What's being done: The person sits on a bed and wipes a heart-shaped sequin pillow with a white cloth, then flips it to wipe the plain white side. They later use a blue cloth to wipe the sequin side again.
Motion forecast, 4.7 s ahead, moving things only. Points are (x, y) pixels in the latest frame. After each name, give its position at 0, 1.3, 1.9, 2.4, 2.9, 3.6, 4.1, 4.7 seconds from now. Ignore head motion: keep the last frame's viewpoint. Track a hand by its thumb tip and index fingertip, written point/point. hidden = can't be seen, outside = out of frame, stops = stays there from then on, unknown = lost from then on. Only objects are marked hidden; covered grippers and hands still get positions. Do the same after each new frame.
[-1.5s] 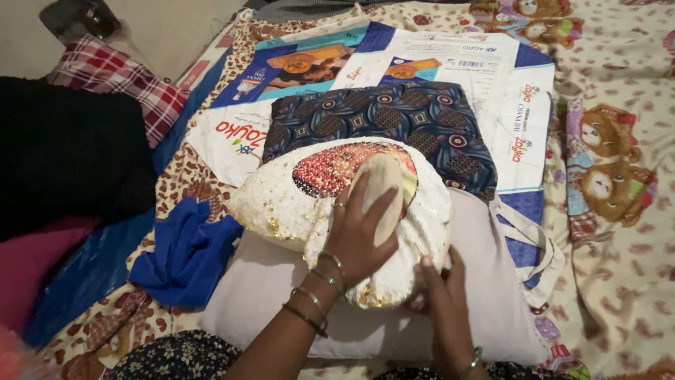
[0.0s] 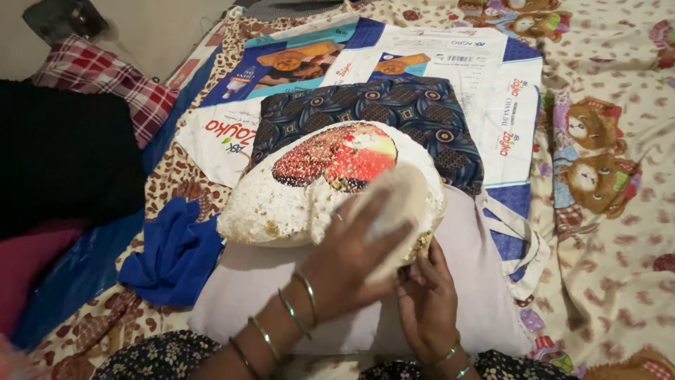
heart-shaped white sequin pillow: (335, 190) (335, 193) (344, 194) (349, 201) (337, 189) (342, 191) (345, 205) (340, 193)
oval wooden brush with red bristles: (388, 220) (414, 218) (432, 232) (345, 164) (417, 229) (425, 236) (368, 155) (413, 230)
left hand: (394, 281)/(411, 223) (411, 261)/(431, 233) (426, 285)/(454, 257) (370, 211)/(373, 162) (414, 274)/(435, 245) (422, 286)/(448, 261) (384, 205)/(393, 159) (413, 286)/(438, 249)
right hand: (426, 248)/(421, 220) (408, 262)/(416, 237) (434, 259)/(432, 248) (424, 256)/(432, 235) (420, 263)/(427, 241) (427, 261)/(423, 252) (418, 266)/(429, 245) (409, 270)/(419, 243)

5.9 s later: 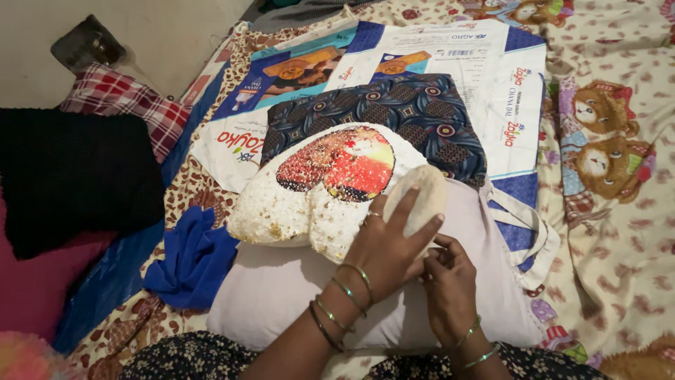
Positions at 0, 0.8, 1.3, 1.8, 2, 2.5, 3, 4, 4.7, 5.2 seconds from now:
heart-shaped white sequin pillow: (335, 190) (329, 195) (326, 207) (337, 205) (333, 206) (332, 211) (329, 207) (334, 211) (335, 206) (341, 211)
oval wooden brush with red bristles: (413, 207) (419, 216) (374, 160) (412, 219) (408, 200) (426, 213) (426, 204) (350, 221) (356, 220) (343, 227)
left hand: (423, 259)/(438, 218) (432, 271)/(449, 223) (390, 196)/(397, 154) (427, 278)/(439, 226) (421, 248)/(433, 206) (439, 258)/(436, 201) (380, 256)/(337, 205) (386, 270)/(358, 224) (384, 274)/(327, 222) (371, 273)/(346, 221)
right hand: (423, 255)/(424, 235) (421, 257)/(413, 244) (390, 282)/(394, 279) (423, 254)/(414, 248) (405, 262)/(404, 265) (456, 230)/(455, 219) (416, 240)/(439, 207) (346, 254)/(341, 231) (351, 255)/(346, 226) (340, 259)/(333, 235)

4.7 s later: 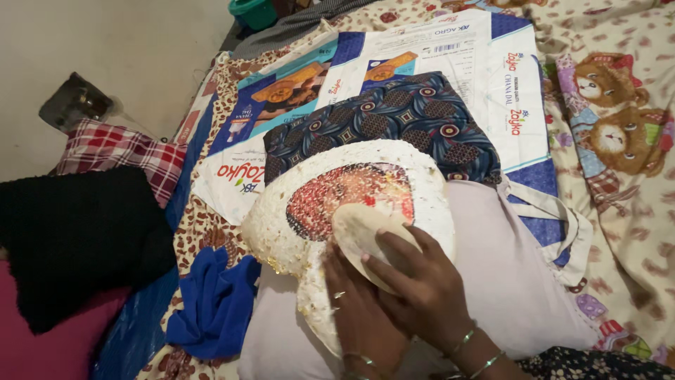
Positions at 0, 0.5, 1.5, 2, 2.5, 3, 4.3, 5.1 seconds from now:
oval wooden brush with red bristles: (377, 246) (364, 256) (397, 218) (487, 196) (443, 208) (490, 191) (488, 214) (458, 242)
left hand: (416, 297)/(345, 251) (400, 296)/(365, 245) (414, 306)/(339, 252) (386, 279)/(327, 228) (442, 267)/(388, 209) (432, 293)/(394, 229) (447, 300)/(379, 216) (327, 271)/(343, 212)
right hand: (378, 284)/(368, 256) (367, 291)/(355, 267) (401, 254)/(390, 225) (479, 218)/(493, 191) (441, 243)/(445, 210) (473, 209)/(488, 183) (479, 235)/(495, 211) (450, 279)/(454, 240)

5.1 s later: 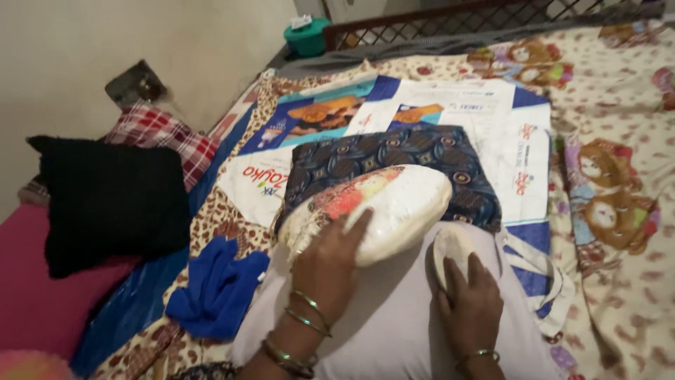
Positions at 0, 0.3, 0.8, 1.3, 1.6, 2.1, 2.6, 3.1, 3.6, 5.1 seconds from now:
heart-shaped white sequin pillow: (364, 216) (368, 158) (370, 254) (363, 255) (371, 250) (376, 253) (370, 254) (373, 259) (387, 270) (428, 287)
oval wooden brush with red bristles: (452, 260) (454, 256) (511, 236) (458, 237) (441, 260) (467, 298) (420, 250) (418, 212) (389, 202) (399, 213)
left hand: (346, 251)/(370, 206) (313, 157)/(304, 131) (284, 280)/(296, 274) (399, 277)/(391, 219) (455, 303)/(479, 233) (482, 336)/(491, 261) (440, 279)/(437, 224) (433, 237)/(426, 186) (415, 214)/(400, 181) (419, 237)/(406, 188)
right hand: (440, 291)/(449, 257) (441, 287)/(451, 258) (495, 254)/(521, 233) (443, 272)/(463, 242) (445, 297)/(470, 249) (471, 273)/(469, 264) (454, 268)/(459, 265) (451, 282)/(455, 271) (468, 290)/(463, 280) (437, 303)/(442, 262)

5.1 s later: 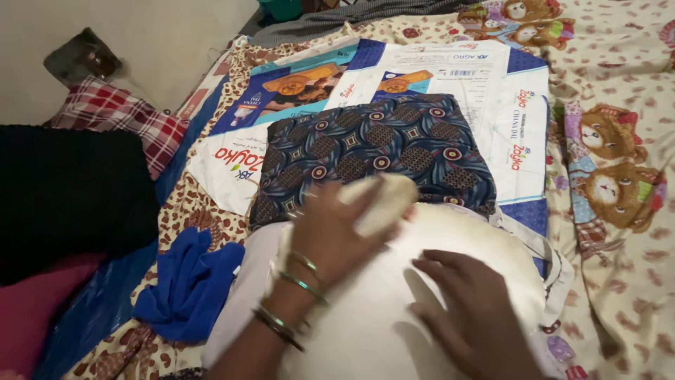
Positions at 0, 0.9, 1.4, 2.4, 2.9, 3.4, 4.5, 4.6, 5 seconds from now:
heart-shaped white sequin pillow: (406, 296) (390, 285) (391, 286) (400, 270) (402, 269) (396, 270) (427, 244) (428, 245) (423, 247)
oval wooden brush with red bristles: (374, 208) (275, 203) (302, 201) (296, 194) (339, 242) (273, 188) (319, 243) (306, 240) (345, 283)
left hand: (398, 235)/(383, 178) (302, 219)/(274, 176) (324, 215)/(305, 175) (322, 207)/(299, 169) (359, 263)/(348, 207) (299, 206)/(270, 163) (339, 261)/(323, 215) (326, 255)/(307, 212) (358, 309)/(351, 250)
right hand: (418, 311)/(424, 263) (416, 258)/(425, 264) (420, 255)/(427, 261) (385, 270)/(402, 232) (388, 263)/(403, 229) (388, 285)/(395, 231) (372, 276)/(379, 233) (372, 274)/(379, 232) (383, 274)/(379, 231)

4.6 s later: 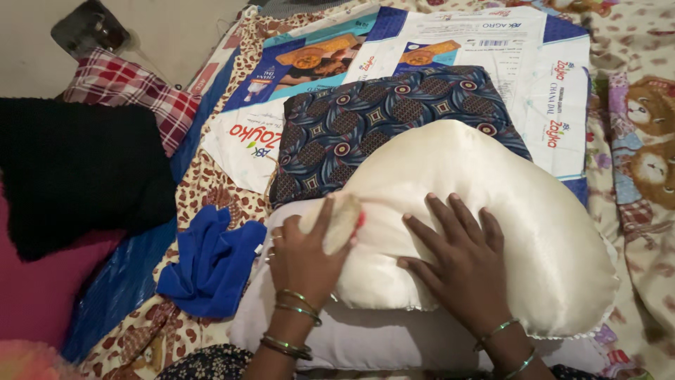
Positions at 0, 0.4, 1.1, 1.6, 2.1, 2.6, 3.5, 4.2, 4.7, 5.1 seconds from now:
heart-shaped white sequin pillow: (466, 230) (460, 233) (460, 230) (459, 230) (468, 227) (452, 238) (454, 243) (455, 244) (456, 232) (404, 182)
oval wooden brush with red bristles: (331, 225) (376, 269) (346, 241) (293, 202) (342, 201) (345, 197) (328, 176) (295, 196) (260, 214) (211, 193)
left hand: (352, 241)/(332, 196) (389, 296)/(382, 235) (359, 261)/(343, 209) (320, 221)/(287, 181) (358, 221)/(334, 177) (365, 220)/(339, 171) (357, 192)/(324, 152) (318, 209)/(282, 178) (280, 226)/(249, 198) (238, 207)/(192, 173)
right hand: (403, 261)/(410, 217) (414, 261)/(410, 215) (399, 271)/(407, 221) (398, 277)/(407, 225) (377, 307)/(359, 259) (500, 281)/(469, 271) (456, 296)/(444, 290) (374, 300)/(396, 229) (355, 224)/(354, 224) (502, 118)/(498, 111)

